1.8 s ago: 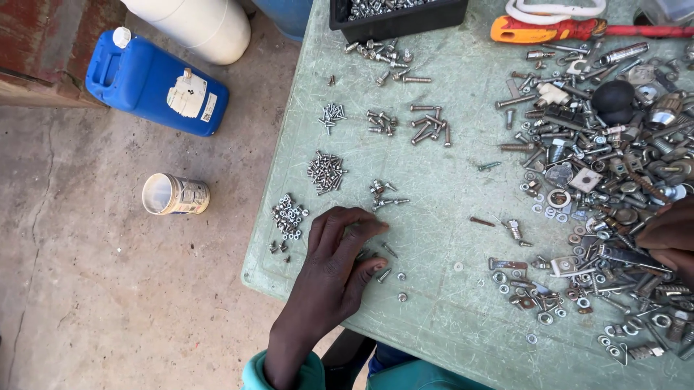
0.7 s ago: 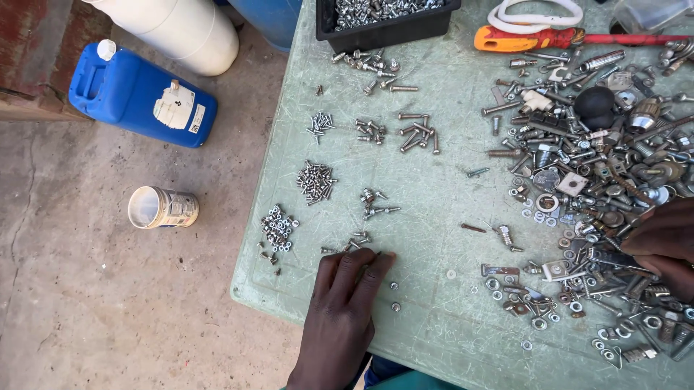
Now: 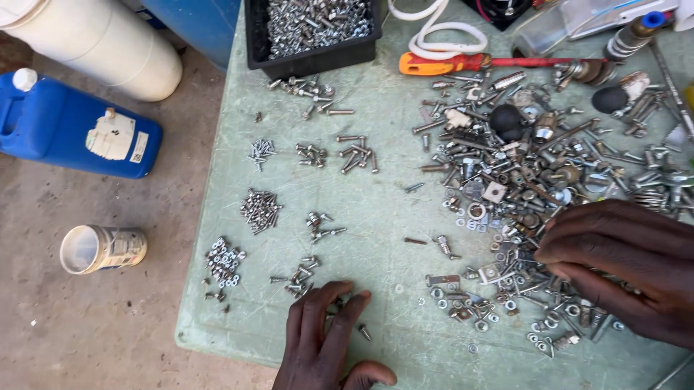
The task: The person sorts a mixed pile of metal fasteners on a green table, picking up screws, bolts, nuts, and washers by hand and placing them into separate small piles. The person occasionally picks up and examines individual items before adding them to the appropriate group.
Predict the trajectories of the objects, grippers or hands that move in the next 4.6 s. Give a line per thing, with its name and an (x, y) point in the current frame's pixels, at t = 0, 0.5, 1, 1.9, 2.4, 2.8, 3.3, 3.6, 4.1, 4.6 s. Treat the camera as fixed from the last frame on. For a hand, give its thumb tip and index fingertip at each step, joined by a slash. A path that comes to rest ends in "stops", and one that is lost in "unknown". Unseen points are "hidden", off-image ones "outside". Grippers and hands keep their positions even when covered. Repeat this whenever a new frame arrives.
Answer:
square metal block with holes: (493, 192) (493, 192) (493, 192) (493, 192) (493, 192) (479, 233) (468, 236) stops
slim round-head bolt: hidden hidden hidden hidden hidden hidden (438, 169) (436, 142) hidden hidden
left hand: (390, 367)/(364, 295) (344, 317)/(360, 305) (352, 294)/(350, 284) (409, 195)/(428, 167) (414, 194)/(440, 171) (422, 183)/(429, 172) (437, 159)/(429, 144) (438, 152)/(442, 137) (449, 156)/(455, 142) (425, 144)/(469, 158)
right hand: (553, 272)/(536, 255) (558, 294)/(522, 264) unknown

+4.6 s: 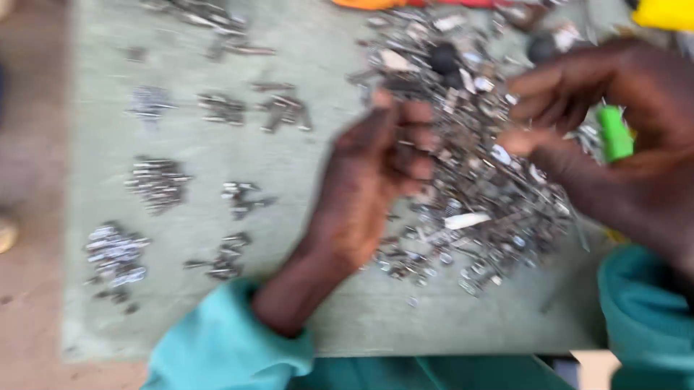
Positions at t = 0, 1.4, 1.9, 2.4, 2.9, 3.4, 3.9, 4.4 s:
left hand: (383, 98)/(427, 114) (440, 109)/(451, 141) (427, 100)/(439, 135) (422, 92)/(438, 136) (436, 181)/(461, 169) (412, 193)/(468, 156) (433, 172)/(463, 142) (407, 199)/(444, 165)
right hand: (504, 156)/(522, 81) (516, 210)/(482, 188) (530, 236)/(496, 233) (530, 242)/(435, 233) (543, 193)/(480, 189) (580, 172)/(522, 161) (555, 170)/(512, 169) (550, 174)/(505, 181)

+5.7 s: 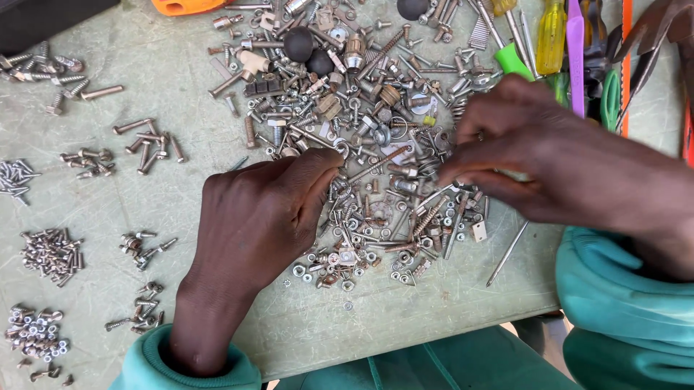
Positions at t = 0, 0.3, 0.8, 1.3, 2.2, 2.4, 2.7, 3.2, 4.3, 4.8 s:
slim round-head bolt: hidden hidden hidden hidden hidden hidden hidden hidden (175, 162) (151, 170)
slim round-head bolt: hidden hidden hidden hidden hidden hidden hidden (394, 212) (166, 151) (136, 155)
left hand: (327, 176)/(336, 165) (331, 173)/(342, 162) (332, 171)/(340, 160) (327, 168)/(334, 161) (323, 167)/(332, 160) (321, 163)/(328, 159) (284, 137)/(288, 132) (145, 100)/(192, 101) (129, 110)/(187, 92) (86, 105)/(154, 99)
right hand: (465, 186)/(440, 179) (468, 180)/(434, 170) (464, 220)/(431, 230) (437, 213)/(405, 204) (424, 240)/(394, 225) (418, 214)/(371, 218) (402, 241)/(388, 225) (405, 216)/(395, 198) (393, 208)/(355, 211) (372, 196)/(319, 192)

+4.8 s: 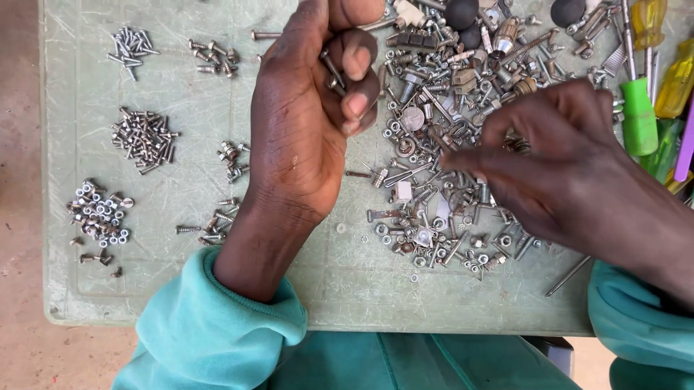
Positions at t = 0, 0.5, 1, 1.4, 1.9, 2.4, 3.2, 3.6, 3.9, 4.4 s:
flat metal strip with two holes: hidden (410, 166) (416, 200) stops
round silver disc: (412, 119) (412, 113) (393, 140) stops
left hand: outside/(374, 17) (338, 29)/(361, 3) (348, 18)/(372, 38) (366, 69)/(370, 59) outside/(354, 22) (221, 83)/(246, 50) (225, 72)/outside (235, 66)/(283, 13) (289, 102)/(299, 20) (290, 99)/(319, 32)
right hand: (487, 183)/(447, 164) (465, 155)/(415, 133) (491, 146)/(423, 99) (540, 125)/(468, 126) (583, 90)/(542, 66) (599, 82)/(568, 47) (608, 102)/(587, 67) (624, 105)/(601, 70) (619, 110)/(604, 75) (457, 282)/(423, 250)

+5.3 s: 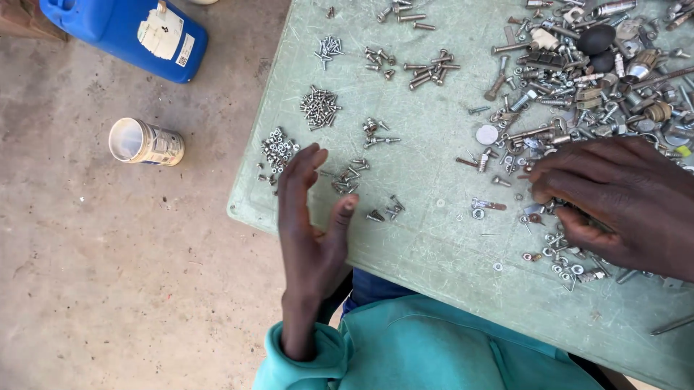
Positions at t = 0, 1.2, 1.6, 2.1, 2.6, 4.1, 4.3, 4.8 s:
left hand: (348, 194)/(323, 154) (364, 183)/(359, 154) (475, 211)/(483, 200) (577, 255)/(610, 222) (523, 227)/(591, 210) (519, 192)/(552, 196) (590, 238)/(605, 202) (579, 212)/(604, 186)
right hand: (565, 210)/(540, 199) outside (608, 268)/(595, 232) outside outside (606, 239)/(600, 213) (630, 243)/(635, 224) (621, 241)/(618, 219)

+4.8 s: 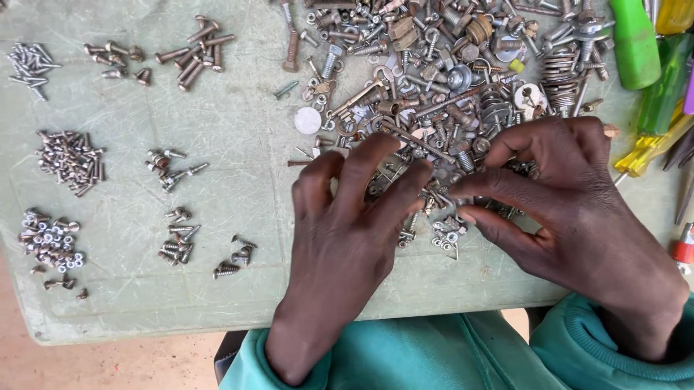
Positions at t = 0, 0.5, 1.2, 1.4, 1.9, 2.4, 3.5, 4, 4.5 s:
small silver screw: hidden hidden hidden hidden hidden hidden (496, 171) (422, 177) (342, 183)
left hand: (417, 199)/(427, 167) (423, 164)/(413, 155) (422, 191)/(421, 198) (510, 205)/(513, 171) (398, 186)/(425, 144) (346, 178)/(346, 173) (328, 174)/(377, 108) (352, 171)/(363, 118) (326, 189)/(354, 154)
right hand: (464, 216)/(455, 192) (480, 180)/(485, 157) (531, 174)/(520, 160) (548, 179)/(486, 225) (520, 155)/(505, 145) (441, 202)/(429, 177) (511, 158)/(494, 175) (510, 159)/(503, 159) (431, 217)/(447, 183)

